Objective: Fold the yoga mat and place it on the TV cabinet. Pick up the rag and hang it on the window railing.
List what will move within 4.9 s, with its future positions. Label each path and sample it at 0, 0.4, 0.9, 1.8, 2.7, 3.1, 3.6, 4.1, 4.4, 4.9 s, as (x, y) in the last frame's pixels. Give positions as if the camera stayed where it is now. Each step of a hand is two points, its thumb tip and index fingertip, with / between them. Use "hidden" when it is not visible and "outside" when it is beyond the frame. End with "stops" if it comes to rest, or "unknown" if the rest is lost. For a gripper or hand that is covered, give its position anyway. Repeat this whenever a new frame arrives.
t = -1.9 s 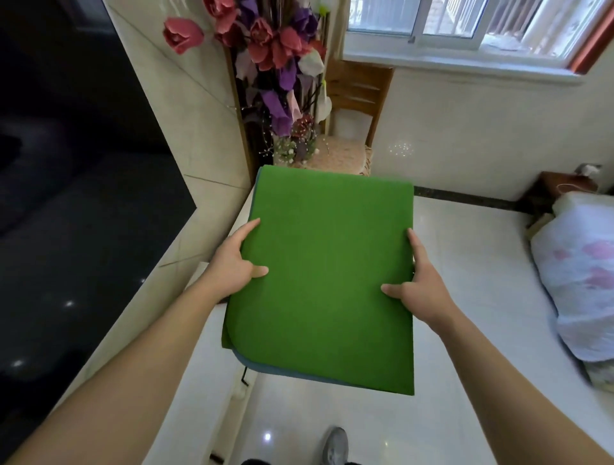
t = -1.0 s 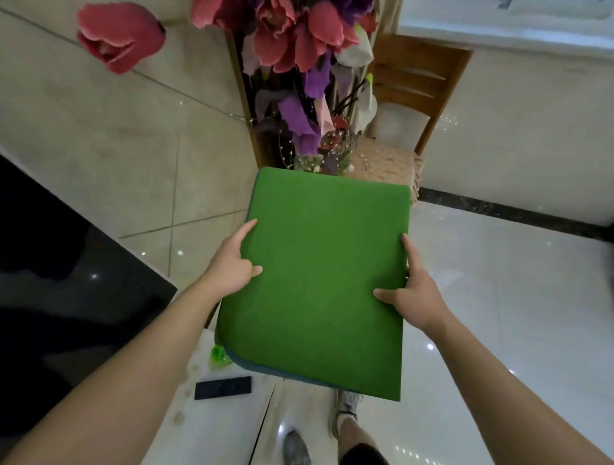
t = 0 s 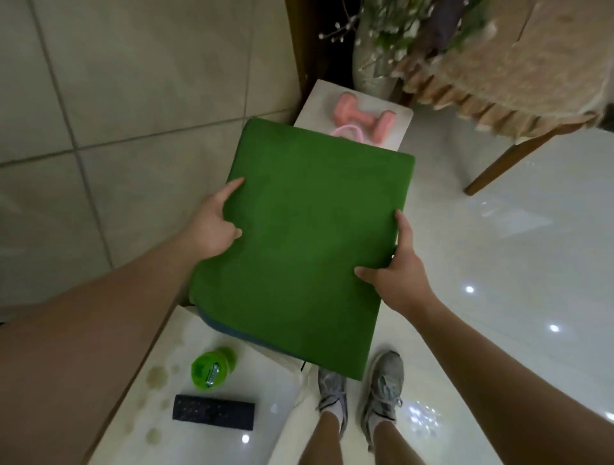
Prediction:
green folded yoga mat: (304, 242) (295, 251) (287, 253) (291, 253) (288, 254) (293, 260) stops
left hand: (239, 232)/(241, 178) (241, 243)/(245, 200) (241, 245)/(246, 207) (247, 250)/(251, 213) (246, 248)/(241, 218) (259, 243)/(247, 221) (254, 219)/(241, 193) (179, 108)/(172, 63) unknown
right hand: (361, 268)/(399, 210) (336, 276)/(368, 232) (323, 280)/(353, 241) (320, 282)/(348, 244) (325, 277)/(349, 242) (335, 272)/(349, 246) (380, 231)/(391, 203) (484, 51)/outside unknown

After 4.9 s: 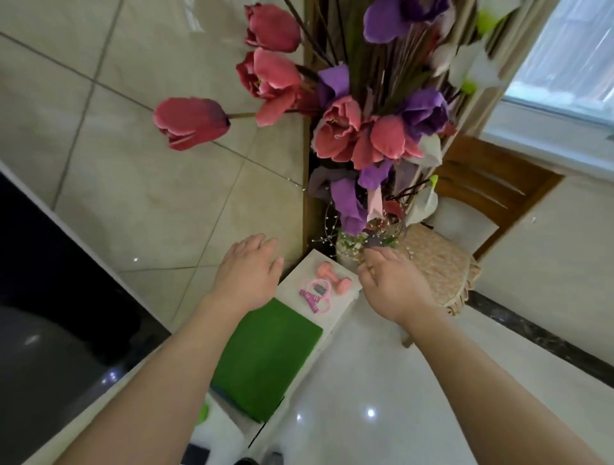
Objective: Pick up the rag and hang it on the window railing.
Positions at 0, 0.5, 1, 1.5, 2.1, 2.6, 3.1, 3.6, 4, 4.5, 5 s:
left hand: (278, 258)/(274, 240) (310, 313)/(294, 292) (258, 454)/(241, 411) outside outside unknown
right hand: (362, 264)/(365, 248) (413, 295)/(405, 277) (381, 406)/(367, 374) outside outside outside unknown

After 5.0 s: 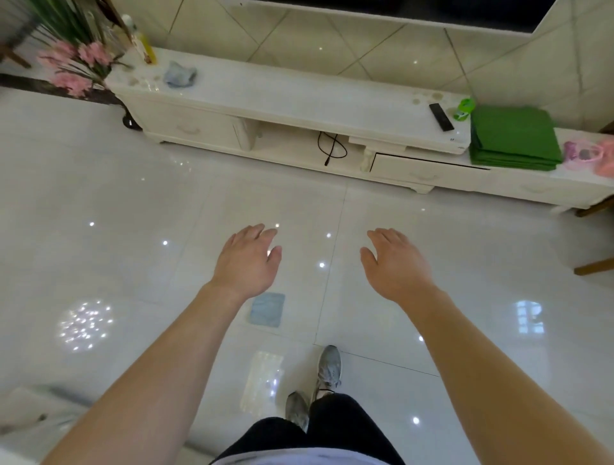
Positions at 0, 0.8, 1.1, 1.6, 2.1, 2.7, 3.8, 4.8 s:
gray-blue square rag: (267, 310) (267, 310) (267, 310) (267, 310) (271, 307) (276, 308) (285, 273) (301, 208)
left hand: (276, 245)/(271, 229) (252, 262)/(254, 252) (257, 280)/(257, 272) (269, 307)/(269, 294) (271, 317)/(271, 301) (271, 309)/(273, 305) (277, 275)/(281, 271) (283, 209)/(295, 204)
right hand: (367, 246)/(371, 233) (296, 265)/(302, 258) (297, 281)/(302, 276) (299, 302)/(303, 298) (300, 306)/(305, 305) (301, 308)/(305, 307) (312, 273)/(318, 265) (355, 220)/(365, 208)

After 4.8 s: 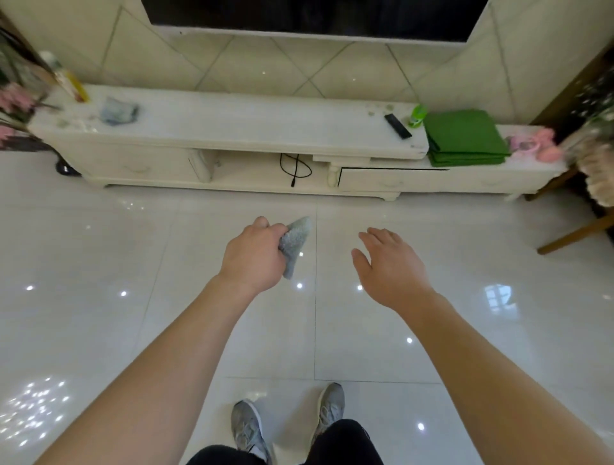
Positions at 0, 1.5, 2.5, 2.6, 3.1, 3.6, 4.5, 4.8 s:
gray-blue square rag: (293, 244) (512, 170) outside outside outside outside outside outside
left hand: (272, 248)/(284, 240) (456, 166)/(473, 171) outside outside outside outside outside outside
right hand: (357, 249)/(362, 232) outside outside outside outside outside outside outside

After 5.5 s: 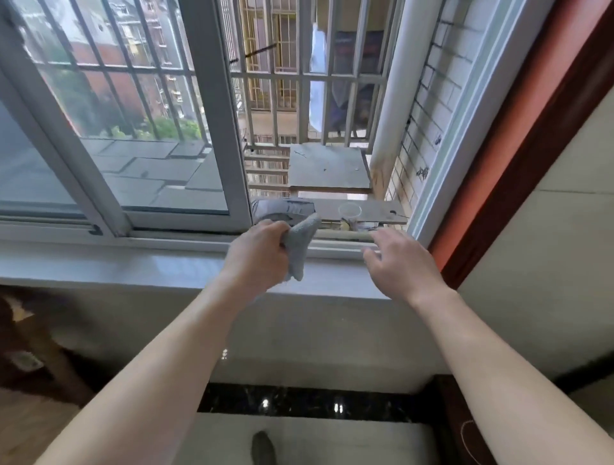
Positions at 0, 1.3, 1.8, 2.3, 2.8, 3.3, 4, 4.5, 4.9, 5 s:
gray-blue square rag: (298, 246) (331, 58) (336, 59) (336, 72) (344, 76) (346, 80) (349, 86) (348, 84) (350, 75) (349, 73)
left hand: (282, 254)/(289, 242) (317, 51)/(328, 52) (331, 46)/(335, 37) (338, 62)/(337, 52) (339, 48)/(343, 67) (342, 70)/(344, 75) (341, 69)/(339, 80) (337, 64)/(337, 68) (312, 57)/(319, 58) (309, 51)/(318, 51)
right hand: (368, 247)/(371, 247) (376, 49)/(380, 54) (356, 47)/(358, 46) (347, 63)/(345, 69) (346, 49)/(342, 53) (347, 61)/(343, 58) (361, 63)/(354, 62) (357, 77)/(354, 61) (387, 58)/(376, 54) (393, 51)/(383, 50)

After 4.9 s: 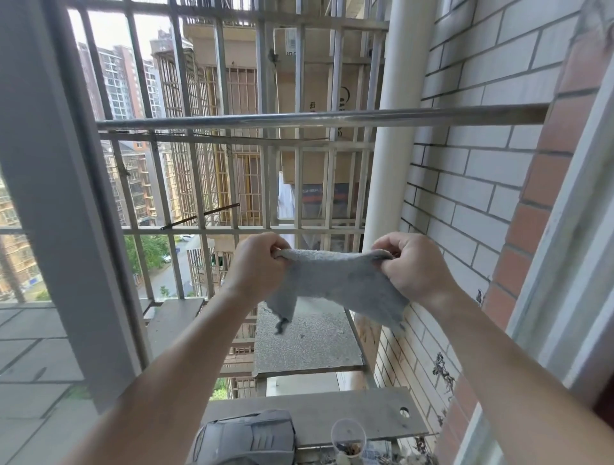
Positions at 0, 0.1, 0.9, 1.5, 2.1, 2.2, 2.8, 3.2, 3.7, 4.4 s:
gray-blue square rag: (335, 281) (334, 278) (332, 284) (338, 213) (344, 143) (345, 138) (347, 147) (345, 160) (345, 155) (341, 153)
left hand: (280, 256)/(290, 257) (276, 249)/(288, 249) (252, 208)/(264, 202) (256, 136)/(265, 127) (269, 74)/(274, 63) (272, 69)/(277, 60) (300, 92)/(295, 73) (306, 104)/(294, 72) (291, 111)/(301, 116) (286, 113)/(297, 120)
right hand: (384, 261)/(369, 258) (391, 254)/(379, 255) (408, 216)/(400, 221) (414, 124)/(411, 132) (427, 46)/(418, 53) (429, 47)/(418, 50) (409, 81)/(411, 73) (410, 92)/(415, 78) (403, 107)/(402, 112) (409, 105)/(398, 113)

